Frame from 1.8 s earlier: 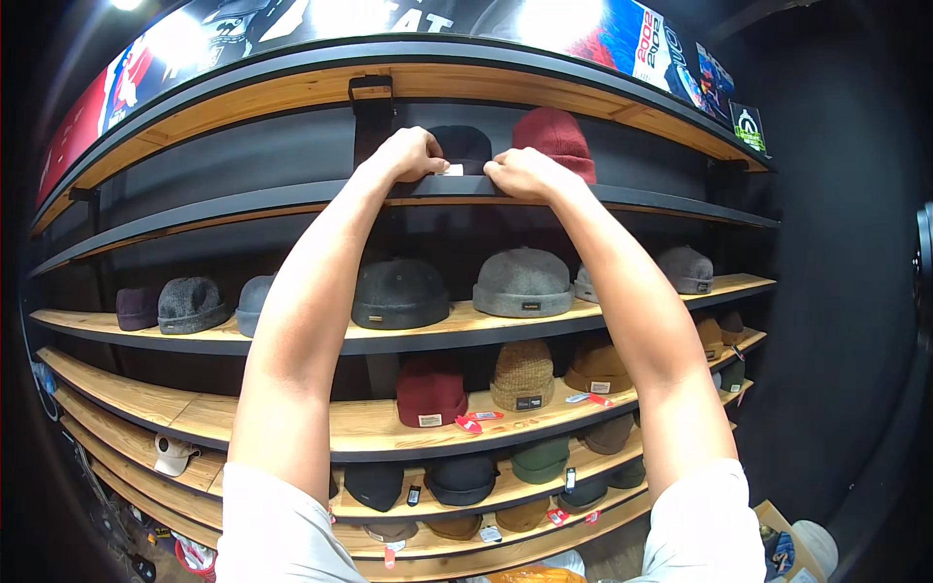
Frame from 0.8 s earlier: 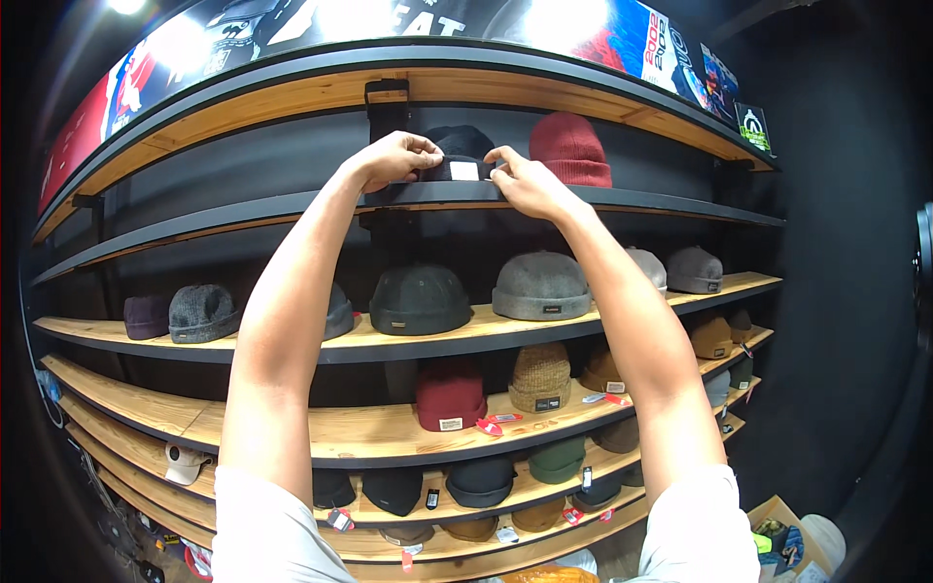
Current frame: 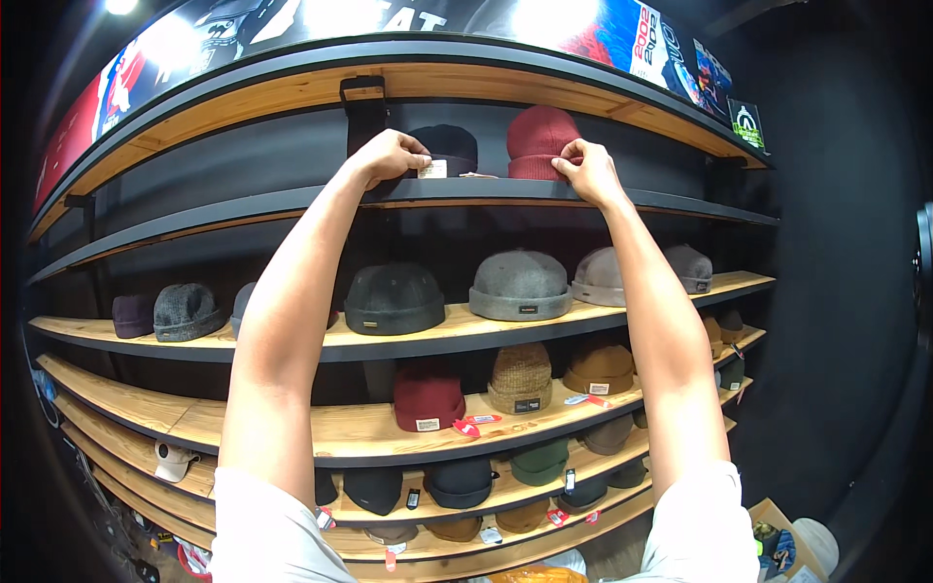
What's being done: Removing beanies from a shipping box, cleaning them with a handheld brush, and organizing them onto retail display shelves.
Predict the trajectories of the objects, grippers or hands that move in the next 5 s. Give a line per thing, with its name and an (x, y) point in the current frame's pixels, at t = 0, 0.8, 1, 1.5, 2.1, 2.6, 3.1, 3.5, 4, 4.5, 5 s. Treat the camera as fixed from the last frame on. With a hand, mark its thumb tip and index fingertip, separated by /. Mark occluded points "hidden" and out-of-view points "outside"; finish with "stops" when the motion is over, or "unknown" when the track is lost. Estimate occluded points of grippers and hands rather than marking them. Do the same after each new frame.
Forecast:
grey beanie with red tag: hidden hidden hidden outside outside (734, 567) (787, 556) hidden outside outside outside
left hand: (434, 162)/(430, 160) (616, 378)/(624, 358) (684, 500)/(691, 485) outside outside outside/(695, 582) (749, 578)/(750, 576) outside outside outside outside
right hand: (555, 166)/(564, 160) (687, 398)/(707, 376) (760, 528)/(779, 509) unknown

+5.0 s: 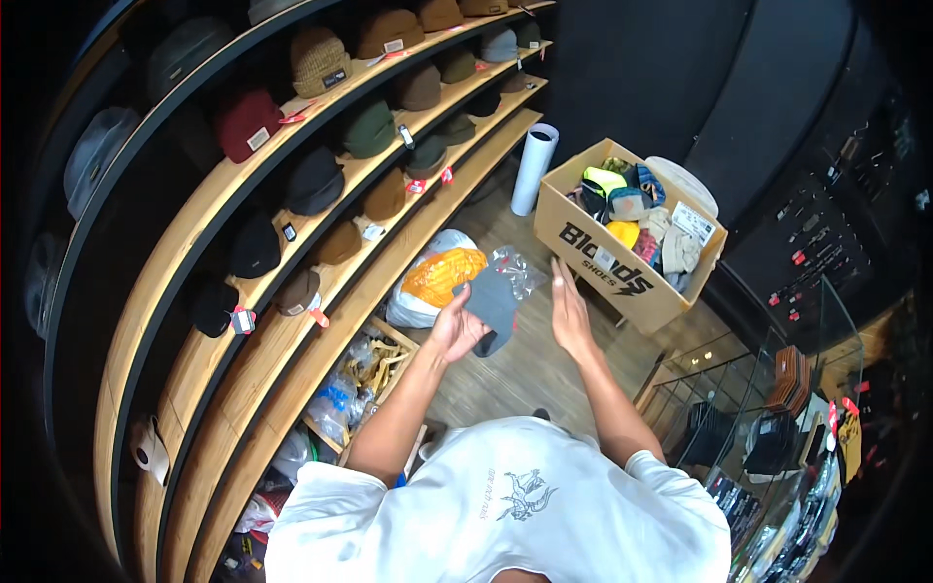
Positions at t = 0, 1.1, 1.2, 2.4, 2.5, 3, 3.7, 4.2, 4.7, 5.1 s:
grey beanie with red tag: (493, 309) (448, 359) (434, 367) (343, 414) (343, 413) (376, 383) (551, 324) (476, 358) (345, 423) (342, 430)
white brush with black bristles: hidden hidden hidden (400, 456) (400, 456) (415, 365) (548, 332) (530, 336) (423, 434) (407, 454)
left hand: (468, 286)/(496, 282) (423, 363)/(430, 353) (410, 369)/(418, 360) (348, 421)/(353, 414) (349, 421)/(354, 413) (392, 375)/(405, 369) (516, 330)/(525, 316) (451, 350)/(457, 338) (345, 427)/(347, 420) (339, 443)/(340, 436)
right hand: (559, 281)/(554, 263) (464, 340)/(468, 332) (453, 342)/(457, 335) (407, 448)/(405, 429) (411, 450)/(413, 427) (426, 383)/(428, 355) (560, 334)/(569, 302) (532, 341)/(537, 325) (425, 431)/(427, 425) (409, 446)/(410, 440)

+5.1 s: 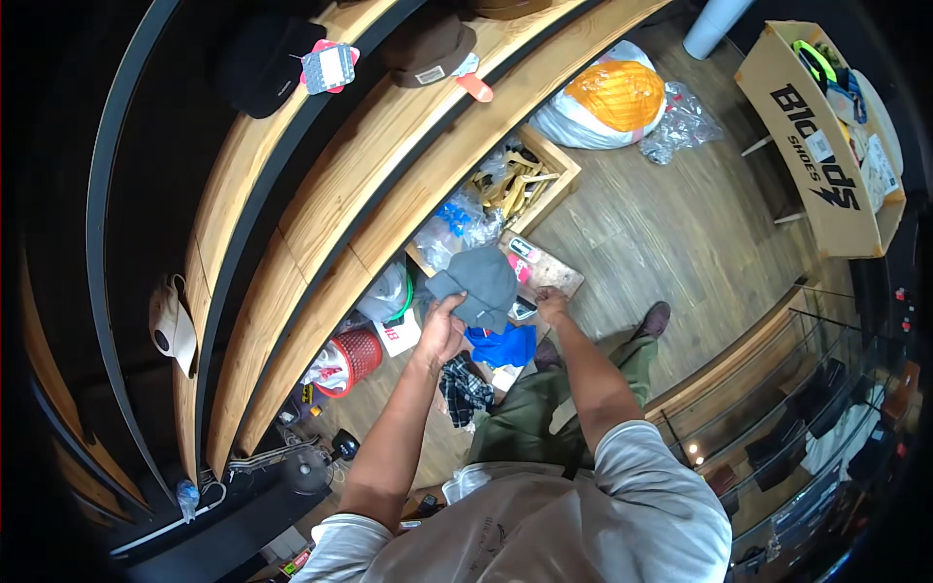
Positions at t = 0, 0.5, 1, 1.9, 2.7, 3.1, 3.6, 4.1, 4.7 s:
grey beanie with red tag: (480, 284) (651, 266) (852, 256) (906, 300) (894, 261) (903, 239) (894, 240) (903, 235) (879, 208)
left hand: (455, 297)/(456, 284) (627, 248)/(625, 235) (829, 220)/(819, 217) (917, 263)/(912, 286) (900, 227)/(901, 251) (895, 213)/(900, 230) (892, 216)/(895, 231) (895, 202)/(904, 225) (875, 166)/(881, 181)
right hand: (528, 297)/(530, 290) (699, 265)/(691, 238) (877, 282)/(879, 264) unknown

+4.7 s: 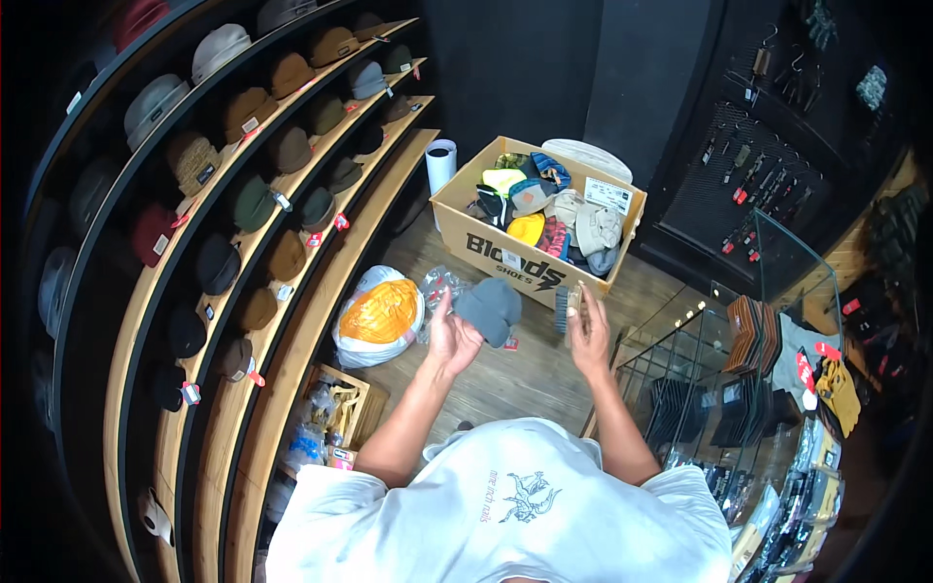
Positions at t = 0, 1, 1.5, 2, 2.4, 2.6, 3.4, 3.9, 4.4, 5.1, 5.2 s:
grey beanie with red tag: (490, 309) (512, 312) (503, 325) (501, 332) (493, 333) (500, 327) (507, 328) (491, 329) (498, 330) (490, 324) (500, 329)
wooden brush: (570, 308) (551, 288) (500, 317) (526, 302) (512, 314) (557, 298) (541, 309) (497, 326) (553, 303) (495, 322) (539, 304)
left hand: (454, 291)/(485, 286) (480, 304)/(507, 305) (471, 315)/(497, 316) (472, 312)/(498, 314) (473, 318)/(496, 318) (465, 312)/(498, 312) (480, 320)/(492, 315) (474, 325)/(487, 319) (469, 324)/(489, 316) stops
right hand: (572, 312)/(583, 287) (547, 310)/(554, 286) (520, 328)/(523, 300) (531, 325)/(535, 298) (529, 329)/(533, 303) (554, 312)/(562, 288) (532, 327)/(541, 302) (513, 339)/(519, 310) (552, 320)/(560, 297) (511, 335)/(515, 309) (528, 323)/(534, 300)

